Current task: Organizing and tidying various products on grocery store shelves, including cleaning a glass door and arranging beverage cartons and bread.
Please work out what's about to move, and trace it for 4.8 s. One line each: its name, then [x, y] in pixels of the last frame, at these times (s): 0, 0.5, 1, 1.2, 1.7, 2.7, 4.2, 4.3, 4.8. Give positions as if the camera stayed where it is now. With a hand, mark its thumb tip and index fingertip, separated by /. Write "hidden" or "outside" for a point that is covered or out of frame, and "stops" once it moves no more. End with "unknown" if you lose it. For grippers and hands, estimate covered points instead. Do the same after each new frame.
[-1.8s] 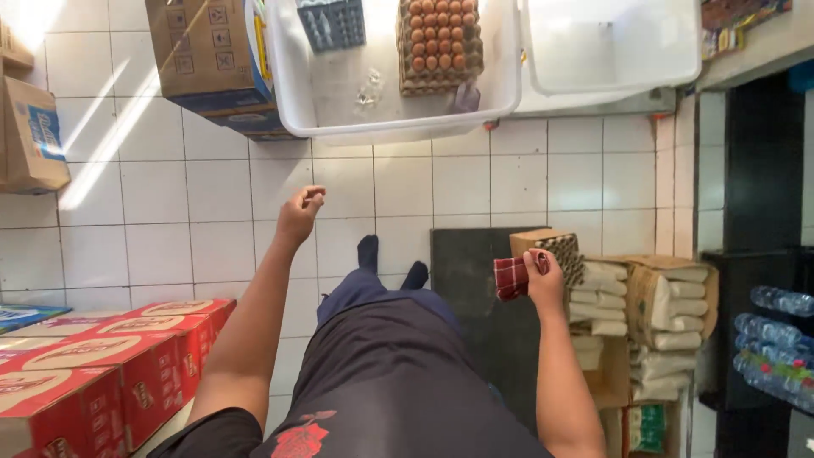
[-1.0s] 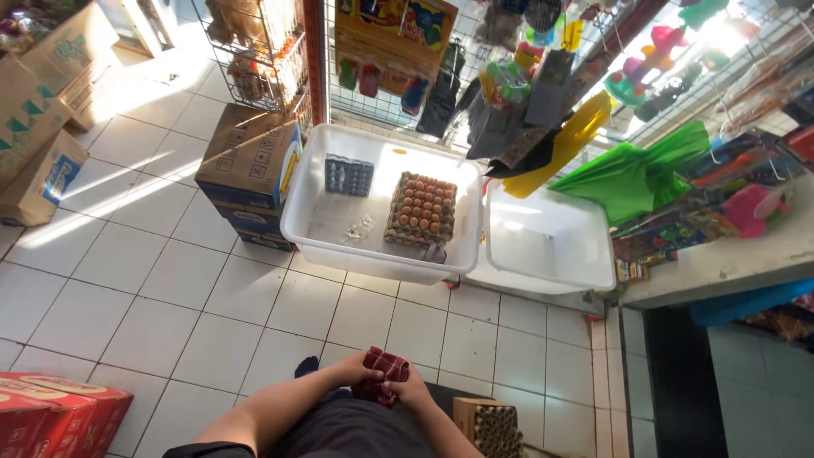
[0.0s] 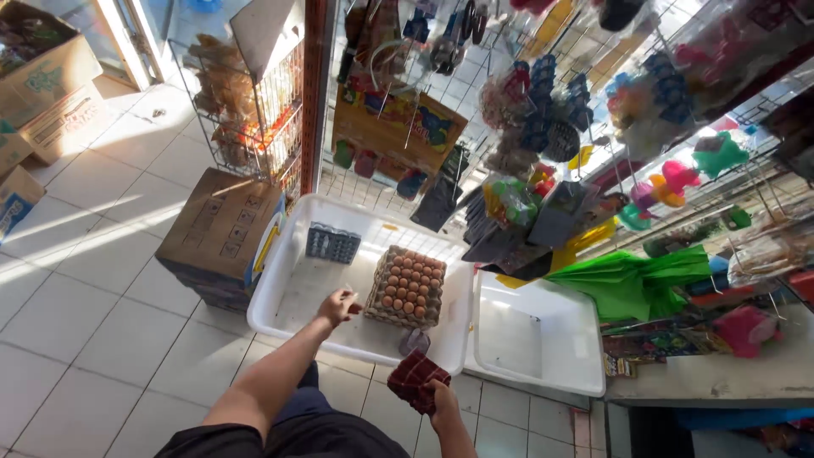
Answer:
red checkered cloth: [416, 380] [443, 333] [473, 324] [472, 313] [461, 294] [447, 302] [471, 291] [488, 282] [494, 251]
left hand: [356, 292]/[356, 295] [446, 176]/[449, 191] [451, 149]/[454, 161] [439, 151]/[442, 161] [350, 125]/[355, 122] [354, 19]/outside [401, 222]/[395, 213] [433, 237]/[431, 227] [460, 283]/[456, 279]
right hand: [428, 381]/[430, 373] [454, 334]/[455, 324] [483, 324]/[481, 316] [482, 313]/[480, 307] [470, 286]/[462, 277] [458, 297]/[454, 288] [481, 287]/[477, 273] [500, 278]/[499, 262] [506, 249]/[501, 230]

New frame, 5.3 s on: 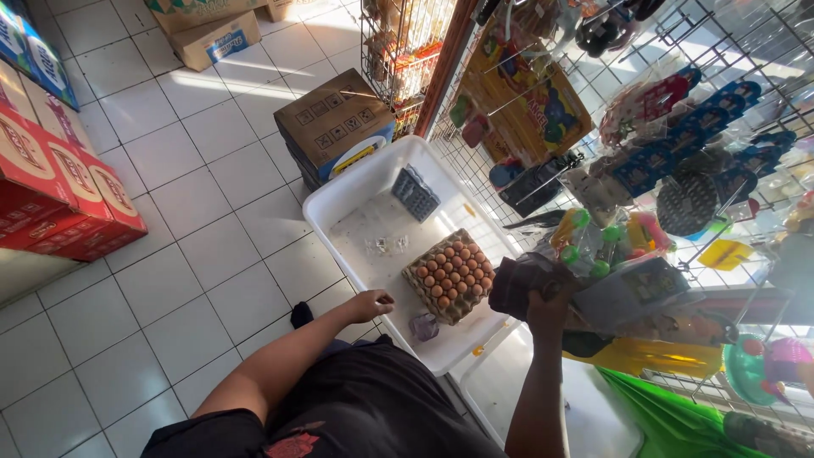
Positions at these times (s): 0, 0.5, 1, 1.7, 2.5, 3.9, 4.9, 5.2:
red checkered cloth: [521, 288] [443, 294] [337, 262] [216, 206] [206, 124] outside outside outside
left hand: [392, 309]/[392, 302] [391, 303]/[391, 285] [330, 244]/[345, 240] [219, 168]/[226, 189] [189, 92]/[198, 113] outside outside outside
right hand: [535, 291]/[560, 275] [451, 301]/[455, 274] [339, 264]/[349, 250] [325, 192]/[329, 198] outside outside outside outside

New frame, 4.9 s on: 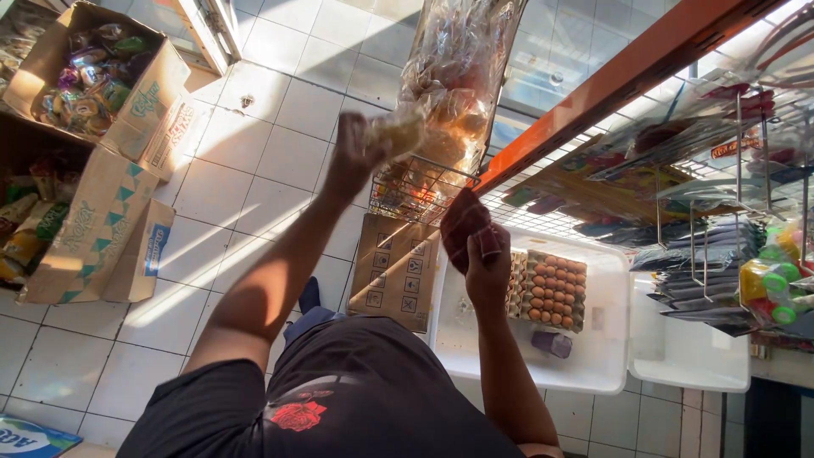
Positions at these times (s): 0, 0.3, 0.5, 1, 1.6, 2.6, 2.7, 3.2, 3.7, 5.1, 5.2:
red checkered cloth: [466, 229] [412, 212] [400, 225] [435, 213] [440, 239] [450, 268] [444, 264] [381, 299] [324, 337] [22, 298] outside
tan bread in clear wrapper: [394, 134] [395, 189] [392, 192] [399, 207] [429, 125] [440, 145] [440, 145] [440, 145] [440, 145] hidden hidden
left hand: [389, 140]/[369, 123] [400, 203]/[410, 192] [358, 188]/[398, 190] [388, 199]/[414, 199] [413, 105]/[400, 105] [435, 249]/[426, 223] [436, 267]/[430, 239] [371, 291]/[372, 272] [315, 324]/[316, 308] [6, 288]/[6, 285] outside
right hand: [473, 238]/[484, 224] [405, 221]/[405, 190] [396, 241]/[393, 228] [436, 228]/[433, 181] [461, 238]/[446, 224] [468, 257]/[462, 245] [460, 258]/[456, 245] [391, 319]/[386, 293] [335, 355]/[315, 334] [27, 305]/[30, 289] outside

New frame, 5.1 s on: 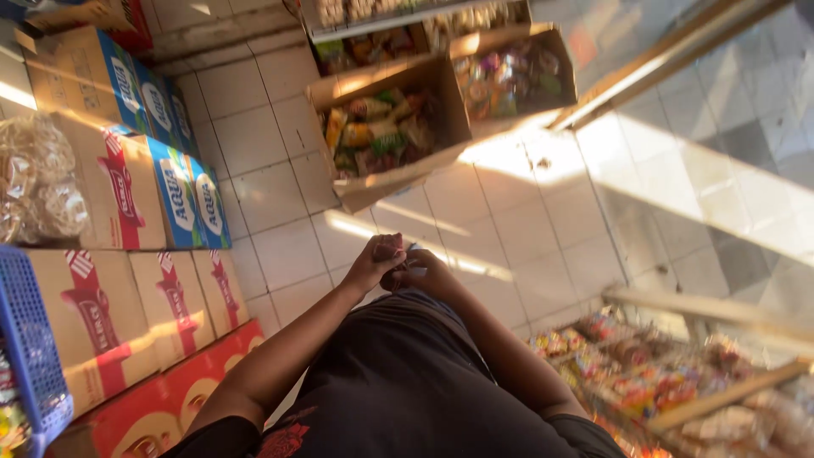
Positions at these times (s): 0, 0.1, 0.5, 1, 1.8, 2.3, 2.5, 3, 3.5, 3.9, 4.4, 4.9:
red checkered cloth: [397, 263] [397, 235] [397, 137] [370, 73] [414, 29] [417, 28] [399, 6] [389, 28] [375, 18] [379, 20] [394, 34] [402, 45]
left hand: [404, 256]/[393, 239] [401, 226]/[396, 215] [364, 126]/[361, 120] outside outside outside outside outside outside outside outside outside
right hand: [399, 277]/[401, 256] [397, 248]/[401, 223] [396, 149]/[401, 134] [370, 72]/[382, 55] [414, 28]/[424, 14] [415, 31]/[427, 4] [399, 9]/outside [391, 31]/[406, 4] [378, 24]/outside [380, 26]/outside [395, 40]/[410, 11] [402, 49]/[417, 25]

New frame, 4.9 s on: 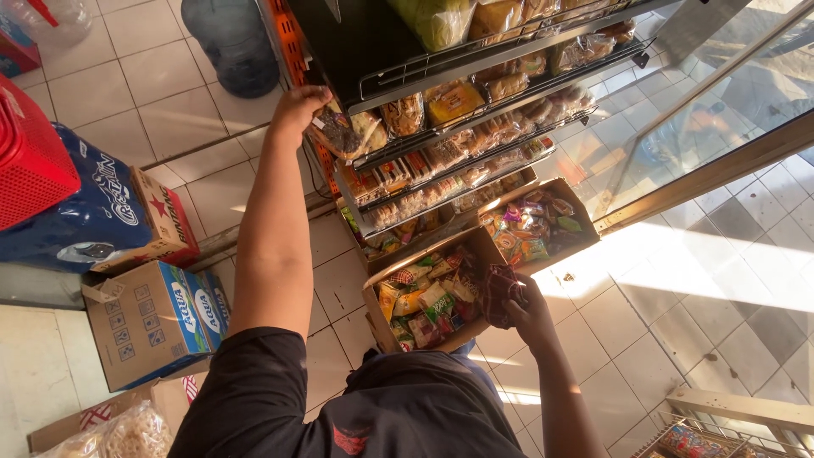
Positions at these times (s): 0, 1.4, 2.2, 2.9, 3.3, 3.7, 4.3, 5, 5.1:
red checkered cloth: [502, 295] [552, 250] [579, 233] [549, 241] [480, 257] [464, 332] [457, 352] [449, 377] [451, 377]
wrapped chocolate-topped bun: [334, 130] [364, 127] stops
left hand: [331, 92]/[330, 97] [451, 101]/[445, 89] [454, 114]/[435, 90] [481, 111]/[478, 94] [464, 274]/[460, 269] [462, 326]/[448, 316] [458, 342]/[442, 332] [449, 368]/[444, 359] [452, 369]/[449, 360]
right hand: [506, 301]/[510, 274] [555, 256]/[555, 232] [584, 238]/[578, 216] [552, 242]/[545, 221] [483, 257]/[467, 241] [468, 333]/[451, 312] [484, 360]/[464, 342] stops

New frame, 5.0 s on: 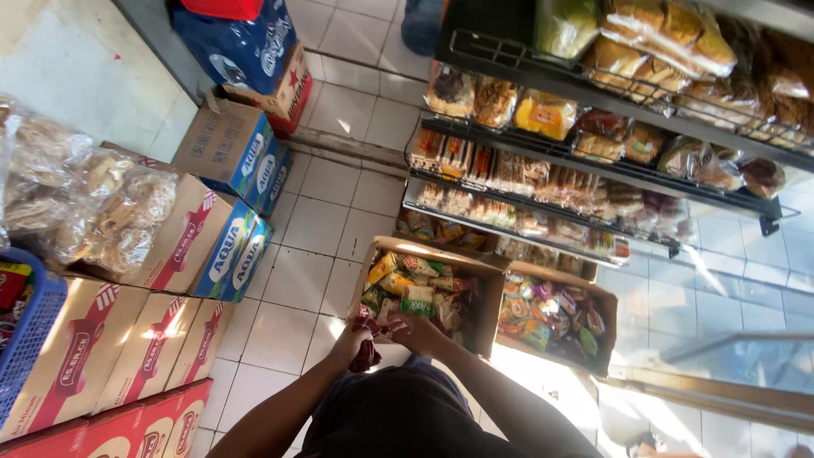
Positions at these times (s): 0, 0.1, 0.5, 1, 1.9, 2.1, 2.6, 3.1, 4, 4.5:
red checkered cloth: [365, 341] [367, 345] [361, 366] [416, 410] outside outside outside outside outside outside
left hand: [370, 334]/[374, 326] [373, 339]/[377, 333] [371, 353]/[351, 343] [417, 393]/[397, 402] outside outside outside outside outside outside
right hand: [390, 336]/[387, 319] [394, 342]/[391, 322] [432, 371]/[429, 357] [446, 395]/[437, 384] outside outside outside outside outside outside

